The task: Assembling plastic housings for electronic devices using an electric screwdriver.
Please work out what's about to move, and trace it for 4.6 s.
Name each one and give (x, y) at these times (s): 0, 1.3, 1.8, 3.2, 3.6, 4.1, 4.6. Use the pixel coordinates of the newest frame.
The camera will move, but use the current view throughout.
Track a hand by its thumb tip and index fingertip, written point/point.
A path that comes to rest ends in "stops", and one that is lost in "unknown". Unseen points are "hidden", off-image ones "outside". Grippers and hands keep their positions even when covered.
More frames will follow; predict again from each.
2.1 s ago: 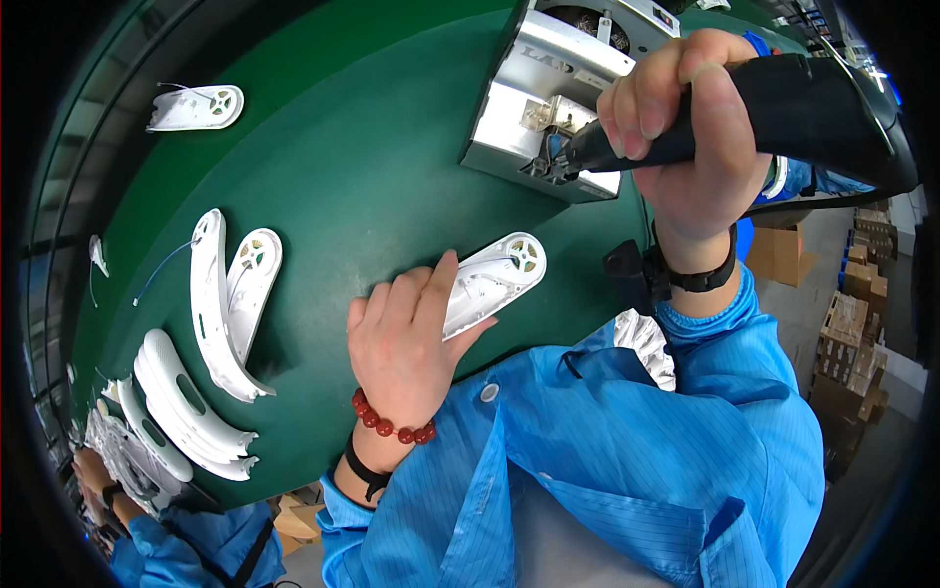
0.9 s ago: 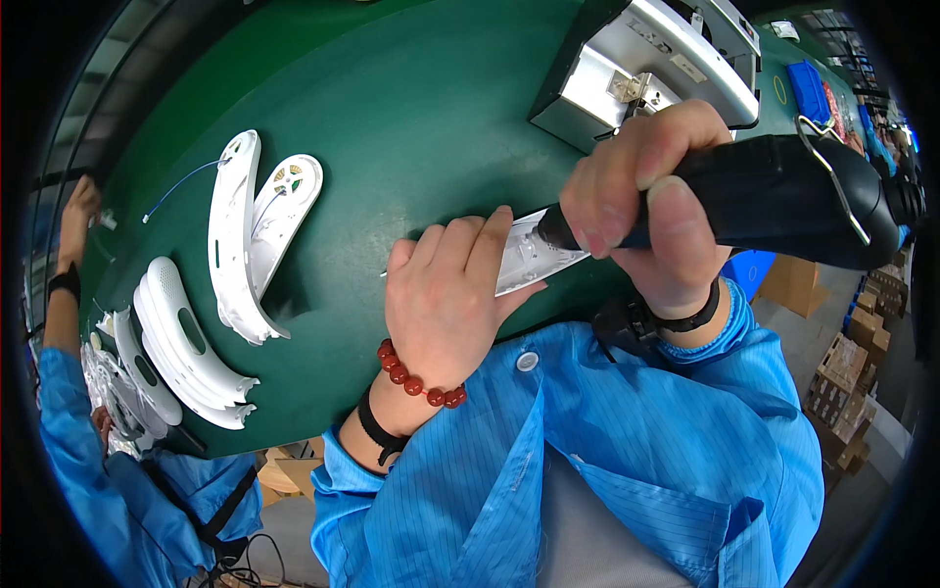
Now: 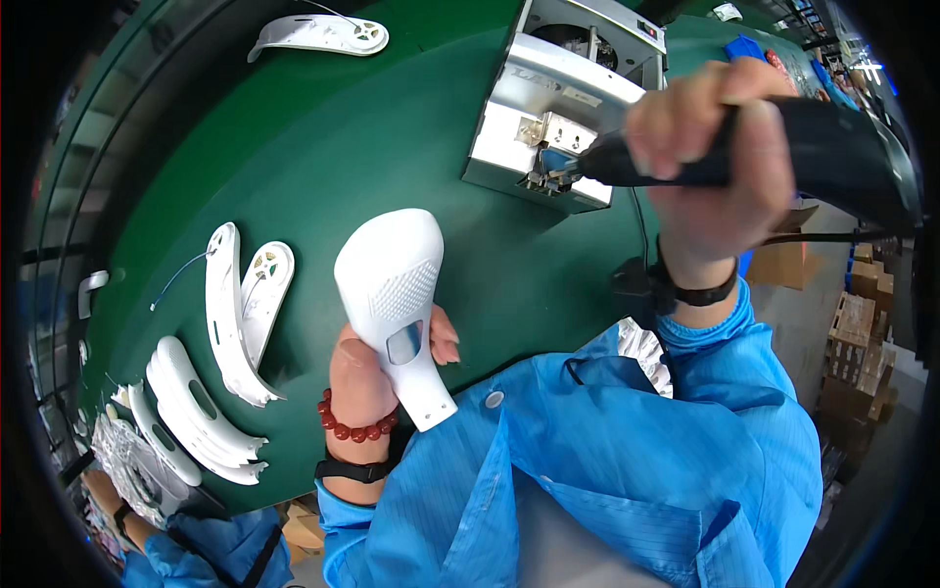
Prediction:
black electric screwdriver: (771, 147) (661, 308) (638, 316) (658, 182) (686, 211) (673, 241) (564, 246)
white plastic housing with speaker: (394, 306) (487, 336) (482, 340) (365, 33) stops
white plastic housing with speaker: (320, 35) (320, 35) (320, 35) (320, 35) outside (177, 150) (314, 329)
white plastic housing with speaker: (90, 291) (90, 291) (90, 291) (90, 291) (90, 291) (177, 171) (261, 315)
left hand: (332, 353)/(423, 274) (480, 367)/(461, 311) (483, 366)/(461, 314) outside outside (149, 200)/(142, 178) (248, 391)/(219, 363)
right hand: (774, 121)/(735, 103) (640, 355)/(622, 286) (585, 355)/(568, 286) (600, 247)/(579, 233) (626, 301)/(603, 267) (581, 335)/(556, 302) (436, 276)/(446, 252)

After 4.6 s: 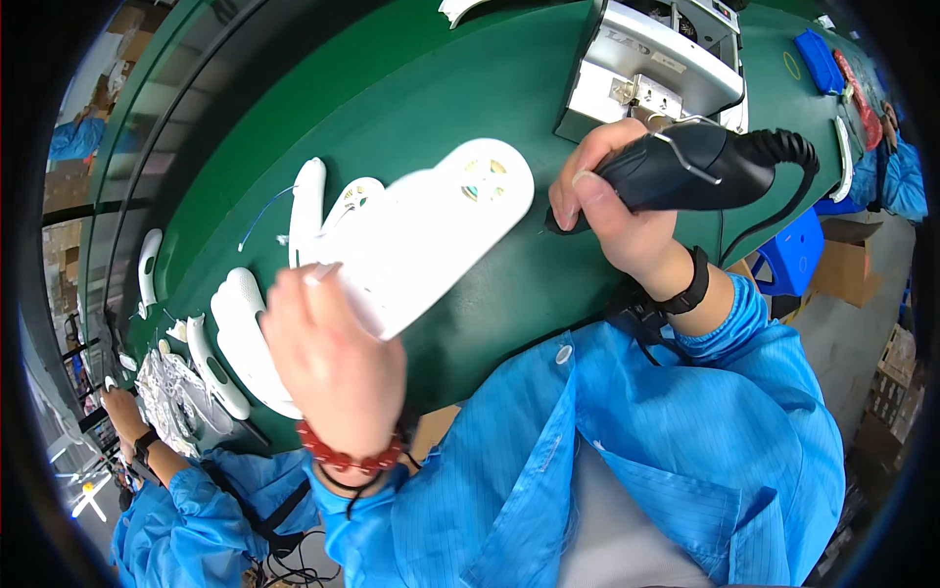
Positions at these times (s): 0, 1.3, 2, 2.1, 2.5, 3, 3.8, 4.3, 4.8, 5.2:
black electric screwdriver: (676, 169) (766, 227) (768, 195) (753, 162) (720, 118) (692, 91) (795, 90) (790, 75) (739, 169) (732, 173)
white plastic housing with speaker: (438, 235) (530, 247) (553, 226) (554, 226) (555, 222) (555, 223) (566, 242) stops
white plastic housing with speaker: (374, 228) (457, 230) stops
left hand: (349, 301)/(327, 265) (572, 297)/(572, 281) (565, 275)/(554, 222) (553, 268)/(540, 214) (549, 261)/(536, 211) (548, 257)/(533, 210) (557, 280)/(541, 229) (557, 282)/(544, 230) (552, 280)/(531, 226) (553, 280)/(530, 227)
right hand: (568, 188)/(577, 167) (795, 241)/(756, 205) (764, 193)/(731, 154) (724, 148)/(709, 118) (635, 108)/(633, 109) (594, 99)/(591, 104) (777, 68)/(750, 46) (730, 50)/(711, 32) (719, 177)/(688, 149) (665, 193)/(660, 164)

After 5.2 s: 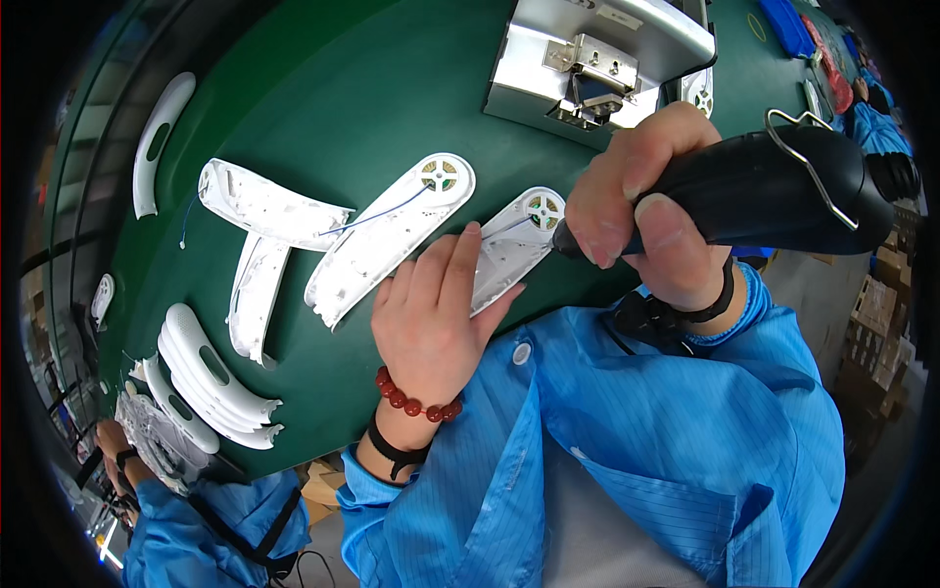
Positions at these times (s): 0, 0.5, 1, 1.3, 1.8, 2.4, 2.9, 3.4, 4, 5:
black electric screwdriver: (742, 191) (749, 219) (814, 63) (820, 63) (731, 215) (669, 137) (779, 81) (589, 113) (844, 97) (755, 337)
white plastic housing with speaker: (510, 250) (508, 246) (513, 247) (515, 252) (489, 262) (482, 272) (317, 198) (184, 97) (197, 69) (197, 69)
white plastic housing with speaker: (157, 141) (157, 141) (157, 141) (157, 141) (157, 141) (157, 141) (157, 141) (157, 141) (467, 335) (460, 345)
left hand: (503, 286)/(471, 231) (502, 289)/(470, 232) (502, 290)/(472, 231) (505, 294)/(472, 235) (505, 288)/(456, 232) (501, 286)/(452, 233) (317, 243)/(262, 169) (270, 17)/(256, 12) (406, 375)/(415, 322) (472, 349)/(429, 299)
right hand: (646, 215)/(638, 168) (607, 258)/(617, 196) (792, 10)/(750, 17) (763, 7)/(731, 17) (608, 252)/(591, 163) (474, 211)/(487, 168) (736, 84)/(681, 54) (482, 190)/(478, 161) (783, 44)/(759, 21) (725, 313)/(678, 230)

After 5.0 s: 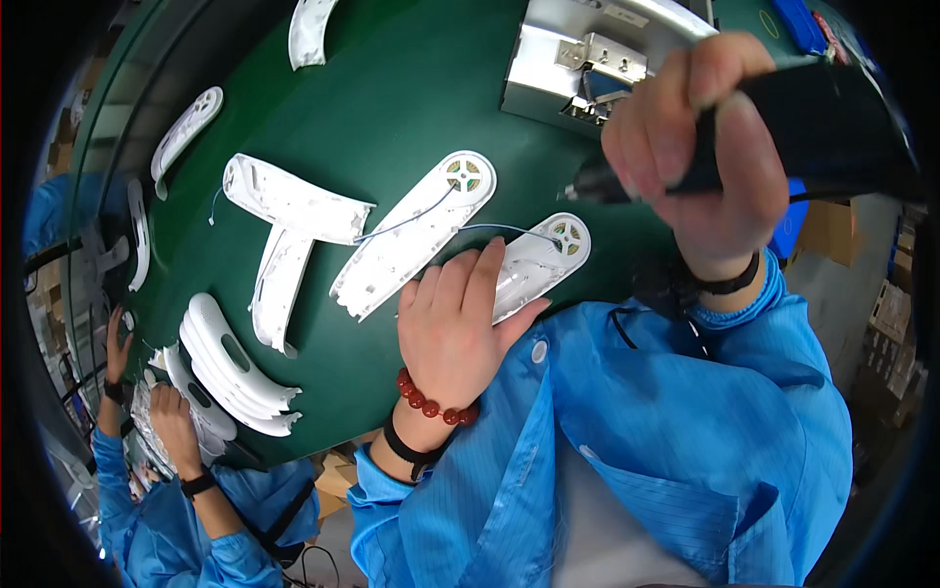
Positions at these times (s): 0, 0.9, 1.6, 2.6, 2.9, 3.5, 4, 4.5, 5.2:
black electric screwdriver: (764, 140) (742, 184) hidden (792, 312) (776, 281) (764, 317) hidden (769, 316) (647, 323)
white plastic housing with speaker: (529, 270) (523, 287) (529, 286) (507, 293) (509, 290) (511, 283) (516, 286) (500, 293) (479, 298)
left hand: (531, 302)/(494, 246) (530, 313)/(487, 256) (528, 317)/(482, 263) (518, 322)/(472, 260) unknown
right hand: (735, 119)/(692, 83) (599, 203)/(606, 170) unknown

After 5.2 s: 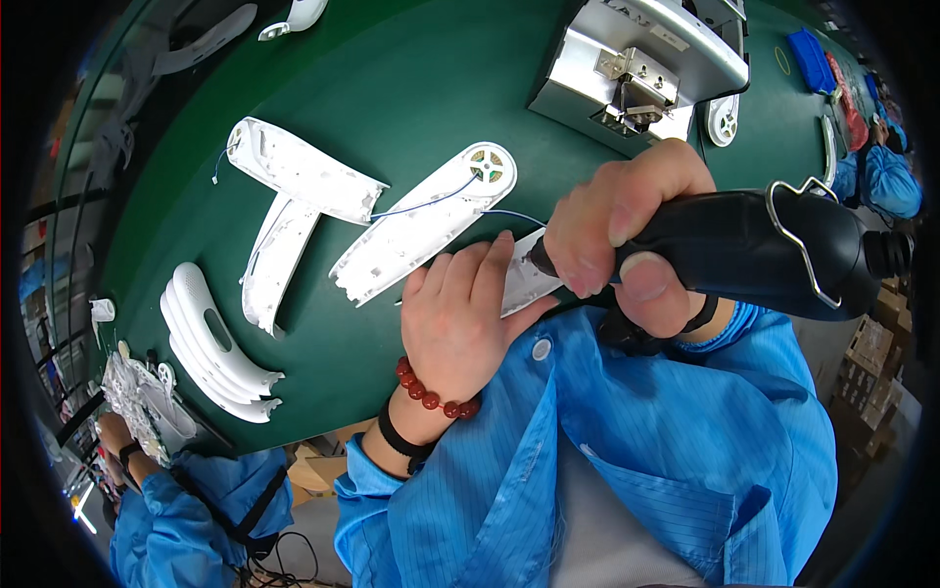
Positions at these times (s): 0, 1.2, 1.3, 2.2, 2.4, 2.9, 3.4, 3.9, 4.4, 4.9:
black electric screwdriver: (727, 247) (670, 120) (668, 118) (656, 150) (641, 153) (626, 166) (611, 196) (627, 207) (661, 173) (562, 190)
white plastic housing with speaker: (523, 273) (248, 55) (252, 49) outside outside outside outside outside outside (135, 192)
white plastic housing with oval window: (298, 16) (298, 16) (298, 16) (298, 16) (298, 16) (298, 16) hidden outside outside (140, 190)
white plastic housing with oval window: hidden hidden hidden hidden hidden hidden hidden outside outside (173, 153)
left hand: (536, 300)/(502, 239) (258, 67)/(225, 58) (259, 56)/(227, 50) outside (407, 1)/outside (430, 16)/outside outside outside outside (127, 181)/(139, 175)
right hand: (629, 287)/(623, 207) (601, 169)/(591, 145) (597, 170)/(589, 147) (600, 221)/(598, 199) (589, 219)/(590, 210) (575, 236)/(572, 212) (556, 270)/(556, 242) (570, 278)/(555, 219) (584, 246)/(577, 213) (524, 264)/(525, 248)

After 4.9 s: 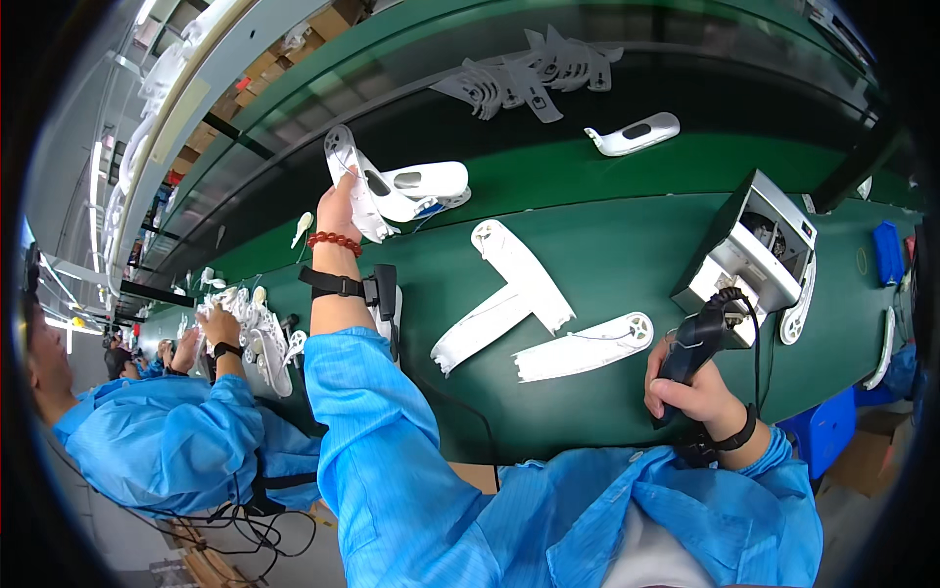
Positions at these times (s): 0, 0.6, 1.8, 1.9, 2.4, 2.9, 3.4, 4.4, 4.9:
black electric screwdriver: (690, 350) (840, 510) (794, 441) (803, 386) (809, 317) (776, 311) (752, 361) (798, 318) (801, 288)
white plastic housing with speaker: (352, 179) (769, 307) hidden hidden hidden hidden hidden hidden hidden
white plastic housing with oval window: (382, 188) (702, 365) hidden hidden hidden hidden hidden hidden hidden
white plastic housing with oval window: (420, 181) (774, 443) hidden hidden hidden hidden hidden hidden hidden
white housing with blue battery: (438, 204) (438, 204) (507, 200) (589, 374) (619, 421) (623, 421) (624, 420) (630, 414) (631, 413)
left hand: (352, 166)/(361, 169) (762, 342)/(770, 323) (462, 222)/(449, 208) (537, 378)/(539, 349) (599, 453)/(596, 399) (612, 459)/(603, 395) (616, 453)/(608, 394) (621, 445)/(608, 393) (621, 443)/(608, 391)
right hand: (653, 388)/(655, 379) (821, 516)/(817, 500) (816, 497)/(822, 452) (833, 402)/(827, 358) (796, 297)/(788, 289) (773, 281)/(771, 285) (724, 368)/(715, 350) (826, 304)/(809, 291) (808, 258)/(794, 259)

